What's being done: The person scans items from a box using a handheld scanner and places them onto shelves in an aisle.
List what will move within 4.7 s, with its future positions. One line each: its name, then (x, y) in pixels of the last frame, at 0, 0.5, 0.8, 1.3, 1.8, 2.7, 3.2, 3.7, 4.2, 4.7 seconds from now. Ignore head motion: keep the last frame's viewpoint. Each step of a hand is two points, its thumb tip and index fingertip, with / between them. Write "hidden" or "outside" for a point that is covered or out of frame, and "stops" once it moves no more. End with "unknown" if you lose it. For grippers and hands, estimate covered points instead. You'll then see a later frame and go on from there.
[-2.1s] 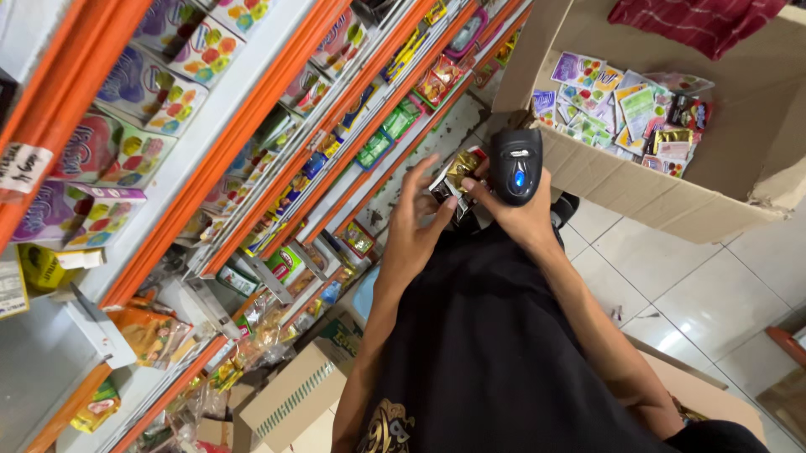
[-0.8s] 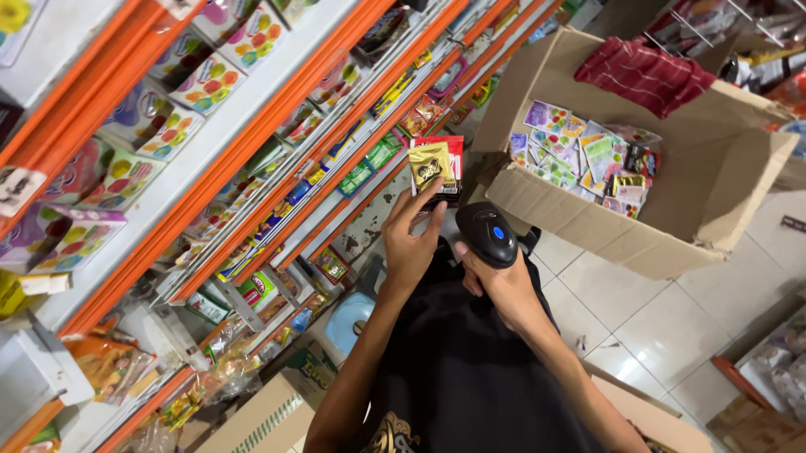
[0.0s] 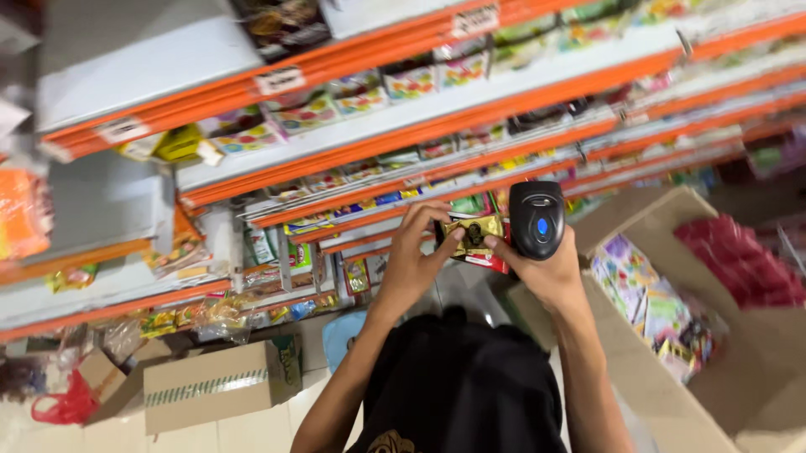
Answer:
black handheld barcode scanner: (536, 219) (478, 148) (437, 129) outside (432, 17) (509, 246) (570, 341) (648, 385) (676, 438) (683, 430)
red-black Nutrijell packet with gold sachet: (476, 242) (398, 166) (369, 165) (306, 32) outside hidden hidden hidden hidden hidden
red-black Nutrijell packet with gold sachet: (705, 329) (705, 329) (705, 329) (705, 329) (705, 329) (705, 329) (705, 329) (705, 329) (705, 329) (672, 310)
left hand: (460, 235)/(444, 228) (355, 164)/(329, 145) (319, 176)/(307, 115) (245, 94)/(264, 8) (234, 3)/outside (440, 306)/(425, 287) (463, 339)/(446, 324) (508, 329)/(494, 311) (644, 359)/(630, 354) (626, 333)/(641, 331)
right hand: (489, 241)/(507, 226) (421, 187)/(439, 159) (390, 178)/(392, 128) (315, 31)/(339, 2) (378, 31)/(384, 29) (483, 270)/(495, 269) (537, 344)/(545, 352) (613, 375)/(619, 382) (646, 418)/(642, 423) (658, 404)/(651, 413)

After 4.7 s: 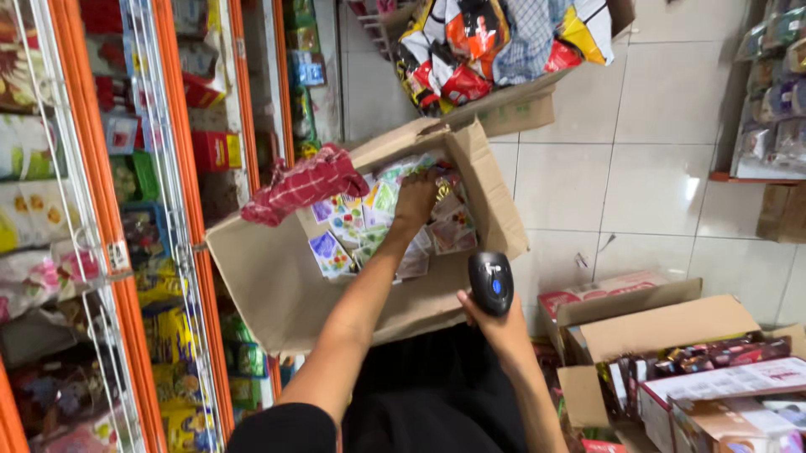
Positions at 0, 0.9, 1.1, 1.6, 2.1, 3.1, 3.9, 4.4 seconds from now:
black handheld barcode scanner: (491, 282) (339, 443) outside outside outside outside outside outside
red-black Nutrijell packet with gold sachet: (361, 260) outside outside outside outside outside outside outside
left hand: (427, 191)/(431, 174) (285, 444)/(247, 395) outside outside outside outside outside outside
right hand: (460, 297)/(468, 303) outside outside outside outside outside outside outside

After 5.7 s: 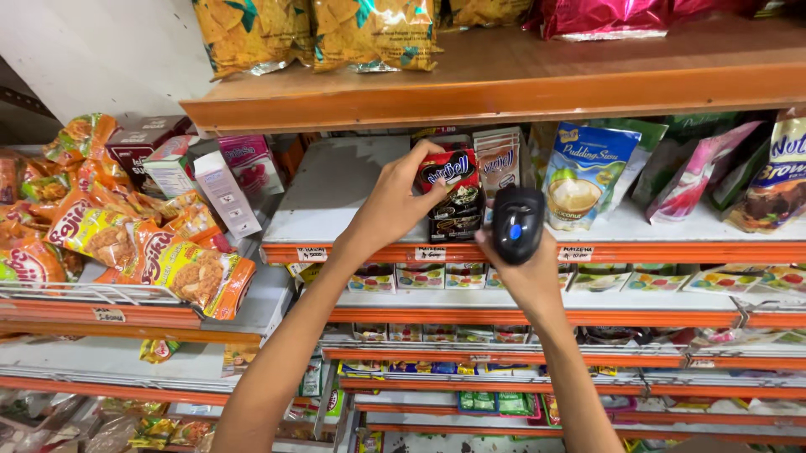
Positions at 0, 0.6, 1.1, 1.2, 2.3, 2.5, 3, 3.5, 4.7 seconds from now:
black handheld barcode scanner: (516, 224) (490, 239) (473, 255) (475, 261) outside outside outside outside outside
left hand: (447, 182)/(441, 159) (458, 216)/(456, 159) (458, 218)/(463, 144) (457, 219)/(466, 149) outside/(568, 452) outside outside outside outside
right hand: (476, 235)/(488, 214) (458, 242)/(478, 228) (451, 254)/(467, 220) (446, 255)/(465, 221) (595, 446)/(620, 448) outside outside outside outside

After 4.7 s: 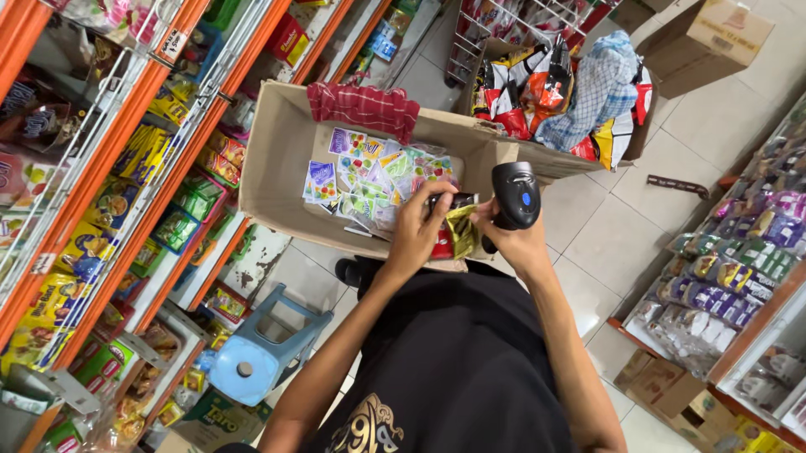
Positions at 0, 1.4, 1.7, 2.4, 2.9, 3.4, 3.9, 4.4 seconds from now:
black handheld barcode scanner: (515, 194) (451, 249) (383, 261) (179, 280) outside outside outside outside
red-black Nutrijell packet with gold sachet: (453, 226) (398, 258) (335, 286) (80, 374) outside outside outside outside
left hand: (451, 202)/(448, 181) (389, 233)/(395, 213) (324, 263)/(314, 245) (61, 427)/outside outside outside outside outside
right hand: (472, 221)/(492, 212) (422, 264)/(448, 258) (357, 292)/(372, 287) (168, 336)/(183, 310) outside outside outside outside

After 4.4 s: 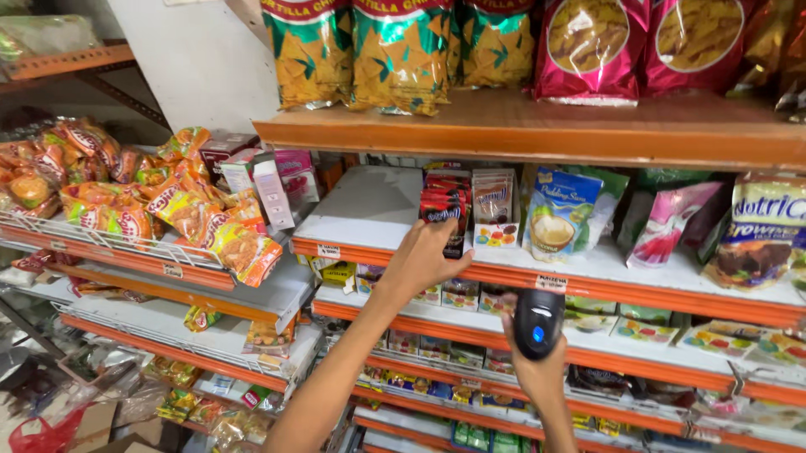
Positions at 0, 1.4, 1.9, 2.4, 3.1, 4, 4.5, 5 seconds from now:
black handheld barcode scanner: (538, 322) outside outside outside outside outside outside outside
left hand: (471, 250)/(454, 226) outside outside outside outside outside outside outside
right hand: (503, 319)/(511, 305) outside outside outside outside outside outside outside

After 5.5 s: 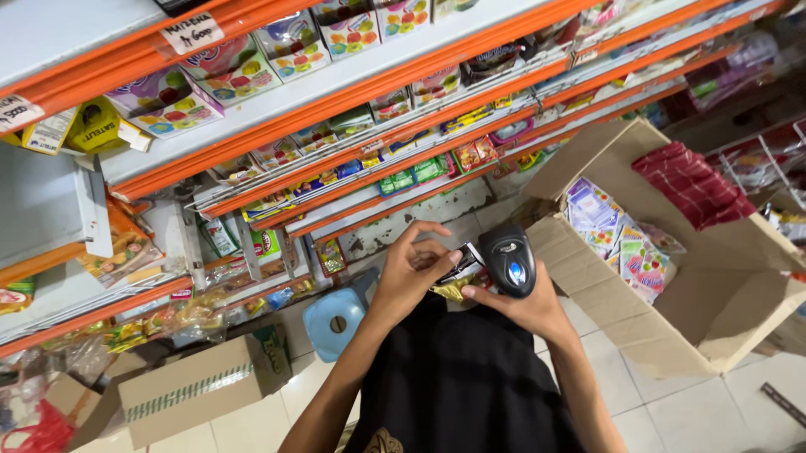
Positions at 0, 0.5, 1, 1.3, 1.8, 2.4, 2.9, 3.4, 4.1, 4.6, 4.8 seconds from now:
black handheld barcode scanner: (508, 259) (524, 258) (526, 271) (544, 274) (600, 295) (701, 337) (761, 337) (776, 346) (728, 384) (750, 346) (704, 306)
red-black Nutrijell packet with gold sachet: (458, 273) (465, 258) (478, 273) (494, 275) (548, 279) (659, 300) (703, 322) (721, 317) (660, 295) (656, 310) (639, 324)
left hand: (457, 257)/(447, 236) (430, 256)/(462, 253) (468, 268)/(478, 261) (490, 271)/(495, 262) (556, 290)/(548, 266) (650, 299)/(631, 307) (703, 322)/(699, 319) (736, 324)/(728, 292) (676, 311)/(651, 263) (678, 339)/(651, 274) (672, 358)/(650, 273)
right hand: (466, 295)/(479, 273) (476, 266)/(491, 251) (486, 278)/(495, 268) (503, 279)/(513, 274) (563, 285)/(565, 288) (678, 320)/(684, 321) (722, 320)/(724, 314) (725, 333)/(733, 320) (745, 418)/(746, 392) (708, 345)/(714, 337) (658, 322)/(663, 313)

